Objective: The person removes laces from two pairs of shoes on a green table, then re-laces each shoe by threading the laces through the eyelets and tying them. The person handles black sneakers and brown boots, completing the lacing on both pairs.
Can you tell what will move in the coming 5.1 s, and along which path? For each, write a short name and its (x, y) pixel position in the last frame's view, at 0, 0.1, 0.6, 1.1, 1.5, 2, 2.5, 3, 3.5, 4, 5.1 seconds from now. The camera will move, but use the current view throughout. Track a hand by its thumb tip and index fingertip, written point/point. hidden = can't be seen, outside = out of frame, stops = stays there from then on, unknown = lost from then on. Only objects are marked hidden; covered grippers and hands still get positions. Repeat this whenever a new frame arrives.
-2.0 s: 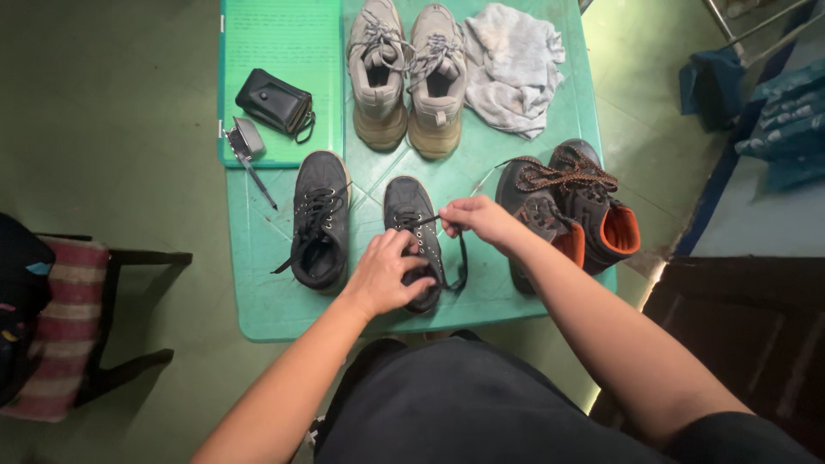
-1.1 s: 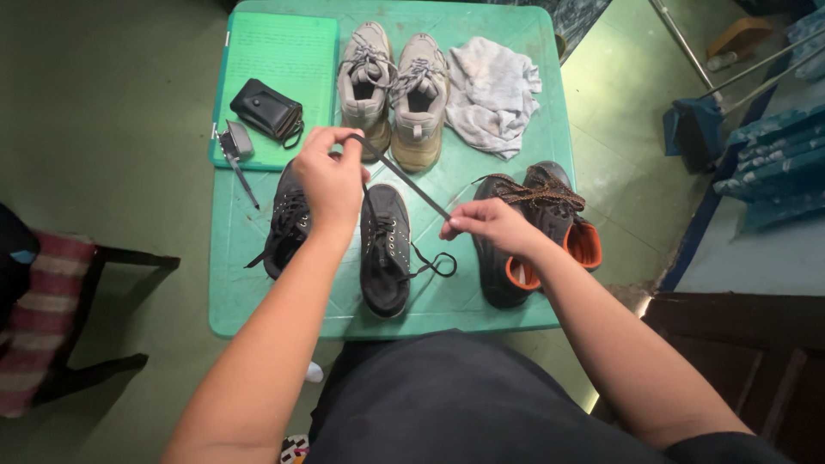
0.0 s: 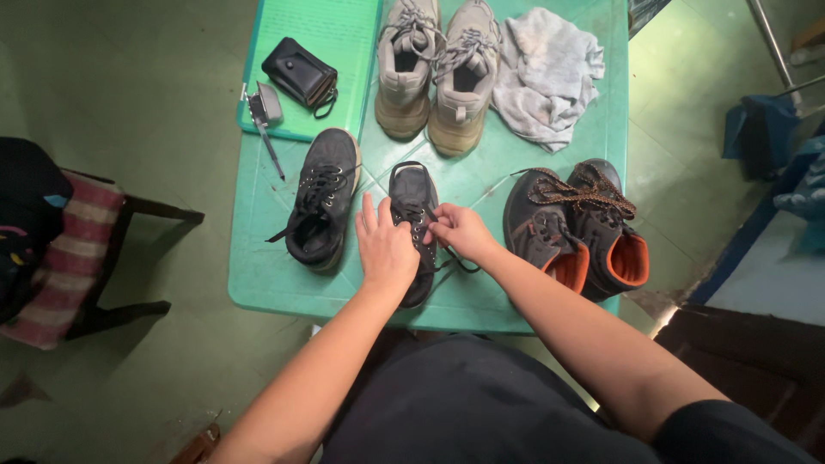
black shoelace: (420, 222) (421, 222) (416, 218) (415, 217) (361, 171) (411, 216) (401, 213) (404, 223) (425, 241) (437, 204) (412, 201)
left hand: (408, 238)/(405, 232) (409, 240)/(406, 234) (414, 239)/(413, 225) (395, 215)/(393, 211) (228, 77)/(234, 86) (407, 224)/(398, 210) (387, 213)/(379, 213) (392, 236)/(382, 234) (431, 207)/(425, 193) (422, 259)/(421, 254) (413, 204)/(398, 186)
right hand: (431, 226)/(430, 224) (430, 224)/(430, 225) (425, 224)/(429, 216) (428, 258)/(436, 217) (430, 258)/(438, 223) (418, 251)/(432, 215) (427, 244)/(436, 213) (423, 247)/(433, 225) (429, 210)/(425, 203) (481, 171)/(469, 183) (433, 176)/(428, 167)

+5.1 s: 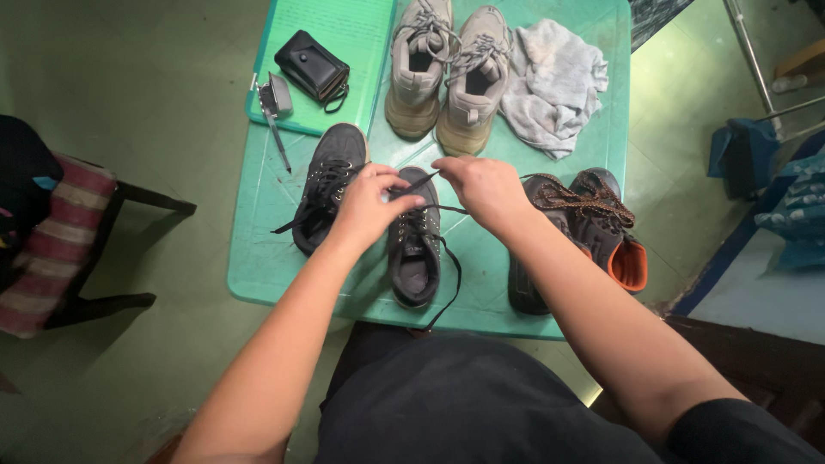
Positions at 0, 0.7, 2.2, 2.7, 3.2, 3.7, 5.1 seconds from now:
black shoelace: (419, 200) (414, 201) (410, 220) (430, 217) (428, 236) (412, 227) (422, 234)
left hand: (419, 203)/(405, 184) (389, 207)/(383, 200) (401, 233)/(393, 227) (403, 232)/(393, 227) (402, 238)/(400, 226) (404, 225)/(400, 225) (401, 234)/(402, 230)
right hand: (441, 177)/(436, 167) (437, 179)/(429, 168) (407, 243)/(411, 237) (504, 183)/(488, 182) (525, 223)/(513, 229) (416, 229)/(412, 221) (427, 271)/(425, 275)

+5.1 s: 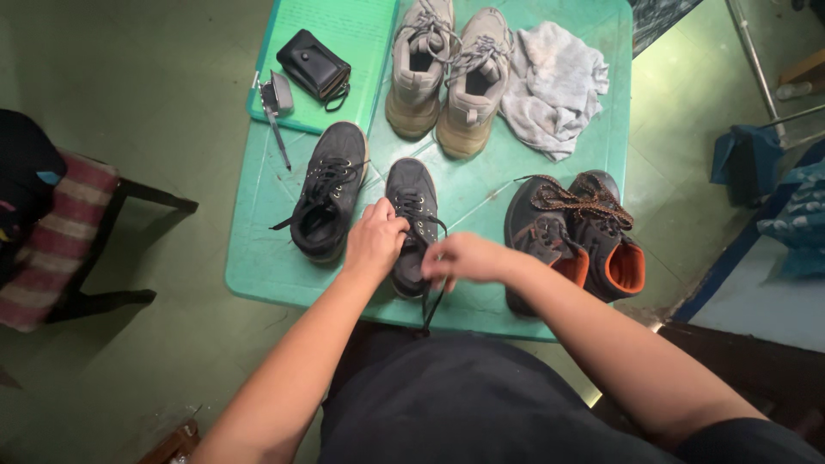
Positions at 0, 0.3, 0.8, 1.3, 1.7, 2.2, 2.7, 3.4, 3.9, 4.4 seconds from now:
black sneaker: (411, 228) (413, 229) (416, 228) (418, 231) (424, 244) (424, 244) (424, 244) (424, 244) (414, 234) (414, 228)
black shoelace: (424, 235) (420, 224) (431, 213) (427, 239) (453, 200) (463, 185) (458, 169) (444, 189) (423, 218) (425, 213)
left hand: (403, 234)/(404, 230) (409, 249)/(410, 242) (410, 229)/(411, 214) (418, 215)/(415, 206) (451, 201)/(447, 191) (462, 168)/(461, 161) (439, 150)/(430, 150) (439, 161)/(435, 153) (408, 242)/(407, 237) (415, 235)/(413, 232)
right hand: (428, 271)/(426, 275) (430, 229)/(428, 220) (443, 214)/(444, 206) (447, 211)/(444, 196) (460, 180)/(453, 151) (462, 180)/(460, 156) (464, 195)/(471, 189) (442, 219)/(451, 225) (434, 216)/(434, 215) (424, 224)/(429, 227)

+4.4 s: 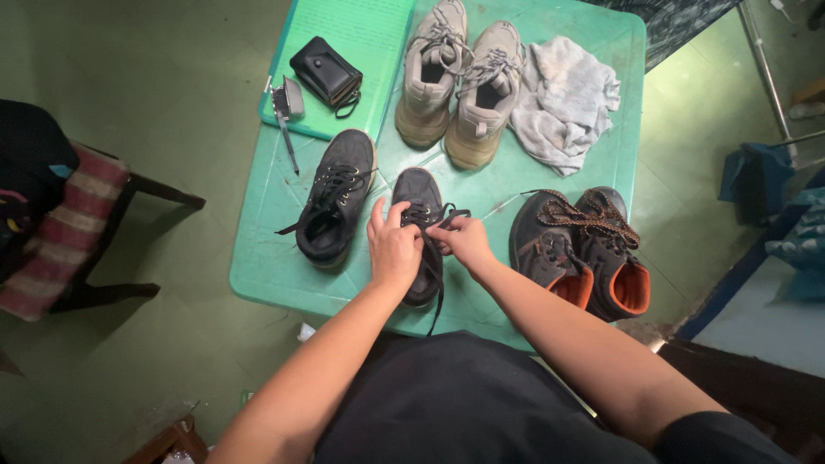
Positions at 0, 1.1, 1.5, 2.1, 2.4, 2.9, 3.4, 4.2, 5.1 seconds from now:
black sneaker: (420, 236) (412, 239) (408, 230) (412, 229) (414, 229) (415, 229) (416, 231) (414, 232) (399, 233)
black shoelace: (432, 219) (413, 224) (415, 220) (418, 227) (421, 226) (423, 227) (423, 226) (420, 232) (398, 216)
left hand: (420, 242)/(419, 239) (397, 224)/(388, 194) (404, 246)/(398, 241) (413, 221)/(413, 215) (411, 238)/(412, 217) (408, 236)/(408, 232) (417, 242)/(413, 234) (410, 235)/(405, 234) (393, 192)/(386, 210)
right hand: (430, 230)/(435, 233) (426, 236)/(428, 227) (428, 228)/(432, 229) (427, 238)/(427, 228) (438, 227)/(445, 223) (431, 243)/(432, 231) (428, 235)/(435, 235) (421, 251)/(431, 247) (410, 220)/(415, 223)

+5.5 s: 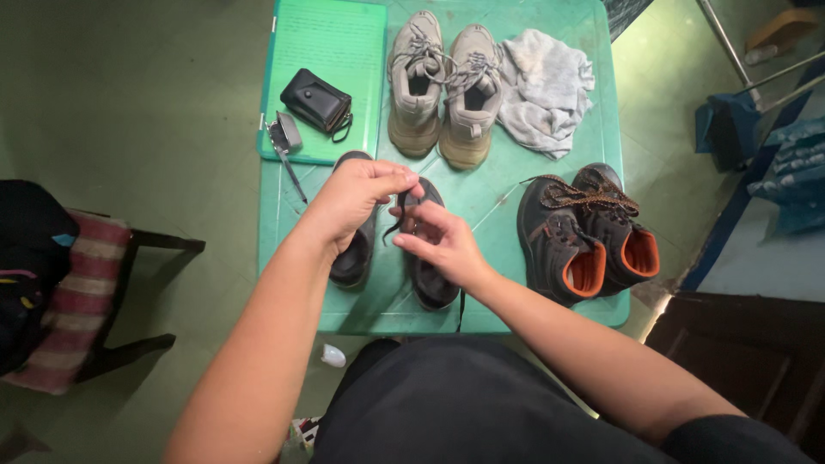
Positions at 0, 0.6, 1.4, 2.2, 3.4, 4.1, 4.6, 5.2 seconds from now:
black shoelace: (402, 211) (402, 197) (409, 245) (414, 247) (443, 228) (432, 239) (424, 233) (422, 230)
left hand: (408, 176)/(416, 192) (395, 180)/(402, 161) (403, 241)/(398, 241) (405, 252)/(404, 246) (417, 260)/(405, 249) (420, 235)/(413, 231) (411, 230)/(413, 237) (407, 238)/(409, 233)
right hand: (400, 241)/(396, 218) (406, 244)/(407, 238) (407, 261)/(405, 248) (429, 259)/(420, 255) (502, 204)/(501, 207) (546, 155)/(536, 161) (441, 241)/(441, 231) (428, 241)/(431, 234)

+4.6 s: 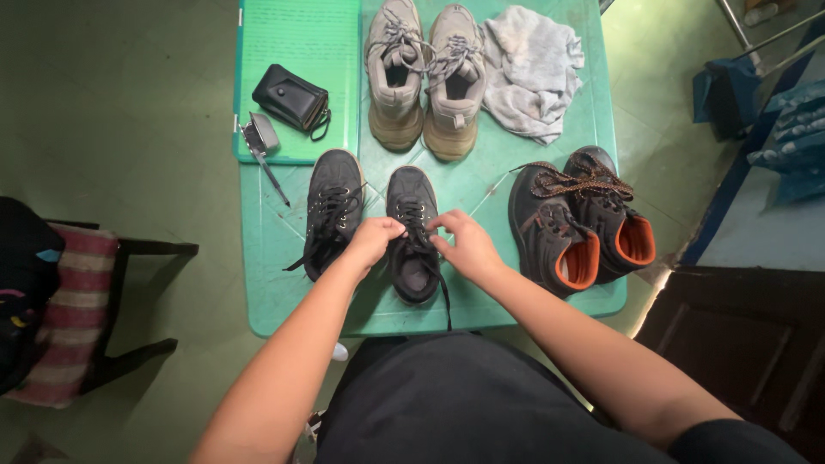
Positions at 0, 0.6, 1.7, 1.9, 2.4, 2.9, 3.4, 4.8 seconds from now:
black shoelace: (416, 232) (412, 231) (420, 249) (416, 246) (434, 238) (449, 214) (441, 190) (420, 232)
left hand: (403, 229)/(407, 236) (400, 237)/(402, 232) (414, 235)/(416, 230) (407, 234)/(415, 222) (410, 305)/(425, 283) (446, 215)/(441, 205) (410, 166)/(415, 153) (427, 258)/(422, 250)
right hand: (434, 241)/(433, 230) (420, 243)/(423, 235) (427, 263)/(426, 275) (429, 264)/(433, 267) (447, 242)/(453, 237) (469, 211)/(454, 228) (488, 203)/(482, 226) (435, 243)/(434, 238)

